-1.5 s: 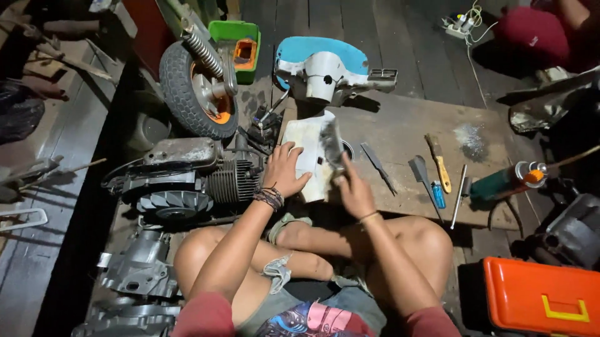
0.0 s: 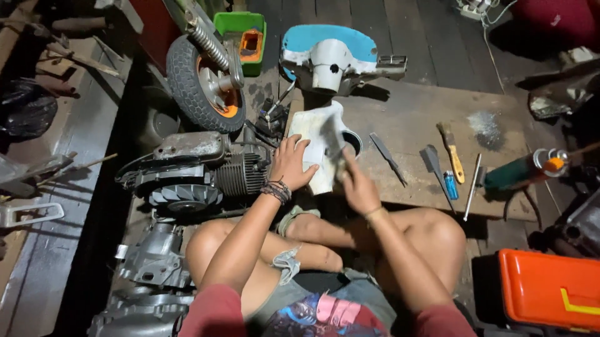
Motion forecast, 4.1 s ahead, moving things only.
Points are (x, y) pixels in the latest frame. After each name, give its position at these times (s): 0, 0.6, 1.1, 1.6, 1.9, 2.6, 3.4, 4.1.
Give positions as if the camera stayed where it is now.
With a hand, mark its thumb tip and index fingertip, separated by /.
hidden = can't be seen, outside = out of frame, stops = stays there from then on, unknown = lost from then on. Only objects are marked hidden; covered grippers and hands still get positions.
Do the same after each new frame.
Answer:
red-handled wire brush: (342, 154) (357, 143) (346, 148) (348, 149) (338, 152) (334, 156) (351, 144) (347, 146)
right hand: (347, 178)/(346, 151) (355, 167)/(358, 141) (349, 174)/(350, 145) (349, 173)/(351, 146) (344, 178)/(342, 151) (344, 182)/(338, 158) (354, 170)/(354, 144) (351, 170)/(352, 145)

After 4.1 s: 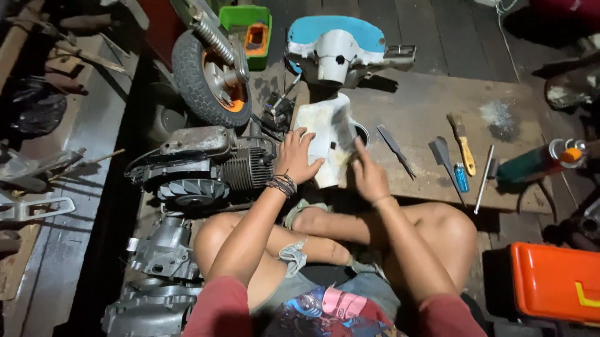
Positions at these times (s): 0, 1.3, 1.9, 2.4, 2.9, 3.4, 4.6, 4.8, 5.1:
red-handled wire brush: (353, 140) (343, 140) (364, 133) (338, 147) (360, 136) (357, 136) (341, 145) (374, 134) (397, 124)
right hand: (358, 165)/(358, 139) (350, 169)/(347, 142) (365, 157)/(369, 132) (347, 173)/(343, 148) (362, 158)/(364, 133) (361, 163)/(361, 136) (352, 172)/(348, 147) (373, 152)/(380, 129) (392, 145)/(400, 129)

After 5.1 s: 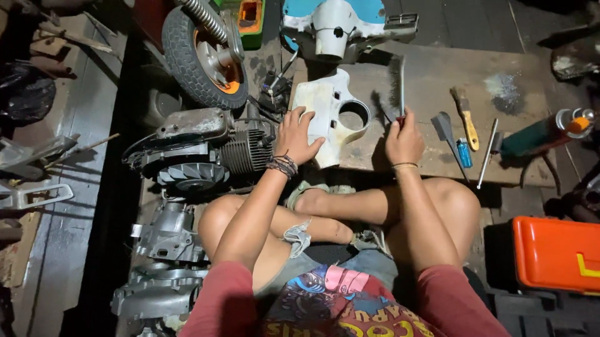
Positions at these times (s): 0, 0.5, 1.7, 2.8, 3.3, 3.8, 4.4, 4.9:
red-handled wire brush: (401, 101) (372, 116) (367, 112) stops
flat grey metal scraper blade: (387, 110) (387, 110) (307, 118) (280, 85) (289, 80) (294, 81) (288, 69) (297, 62)
left hand: (322, 140)/(312, 114) (323, 132)/(314, 109) (324, 103)/(324, 110) (292, 118)/(294, 105) (299, 113)/(300, 100) (302, 133)/(301, 110) (295, 133)/(298, 111) (302, 127)/(302, 110)
right hand: (395, 124)/(404, 108) (383, 125)/(390, 123) (322, 132)/(332, 127) (310, 128)/(319, 108) (310, 137)/(318, 111) (312, 139)/(321, 107) stops

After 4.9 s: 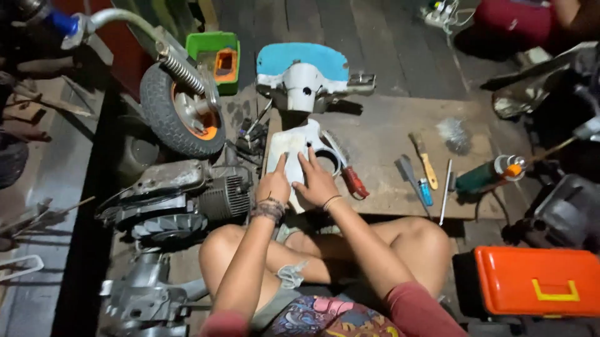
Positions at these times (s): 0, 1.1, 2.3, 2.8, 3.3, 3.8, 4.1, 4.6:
flat grey metal scraper blade: (283, 159) (278, 171) (276, 170) (279, 167) (278, 171) (278, 166) (275, 169) (275, 162)
left hand: (282, 174)/(281, 157) (274, 189)/(277, 168) (274, 184)/(275, 165) (278, 180)/(277, 162) (275, 188)/(275, 167) (275, 179)/(276, 161) (274, 186)/(272, 164) (273, 174)/(272, 158)

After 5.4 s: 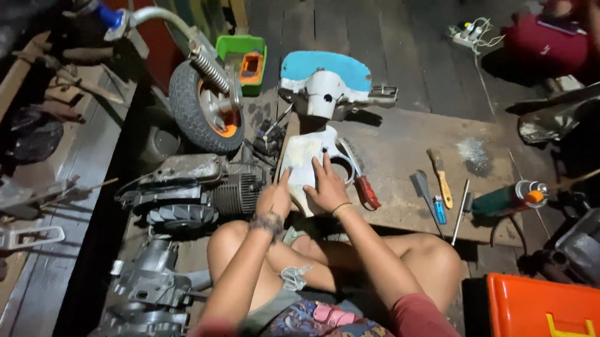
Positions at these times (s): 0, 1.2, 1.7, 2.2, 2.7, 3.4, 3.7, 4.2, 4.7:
flat grey metal scraper blade: (287, 174) (300, 161) (297, 163) (294, 178) (294, 176) (289, 178) (288, 170) (292, 159) (292, 158)
left hand: (284, 190)/(284, 170) (292, 179)/(297, 156) (292, 176)/(297, 159) (291, 194)/(292, 175) (291, 192)/(293, 172) (285, 193)/(287, 174) (286, 184)/(287, 167) (290, 171)/(290, 156) (286, 172)/(289, 154)

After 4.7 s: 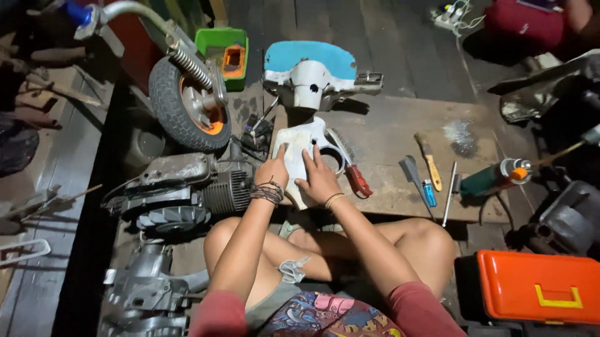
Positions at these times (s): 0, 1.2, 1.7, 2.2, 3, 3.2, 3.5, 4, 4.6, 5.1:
flat grey metal scraper blade: (283, 150) (280, 153) (282, 154) (282, 160) (278, 169) (282, 162) (284, 170) stops
left hand: (277, 164)/(280, 146) (278, 164)/(277, 148) (280, 164)/(280, 149) (279, 170)/(280, 155) (276, 182)/(275, 166) (279, 174)/(279, 159) (283, 187)/(284, 168) stops

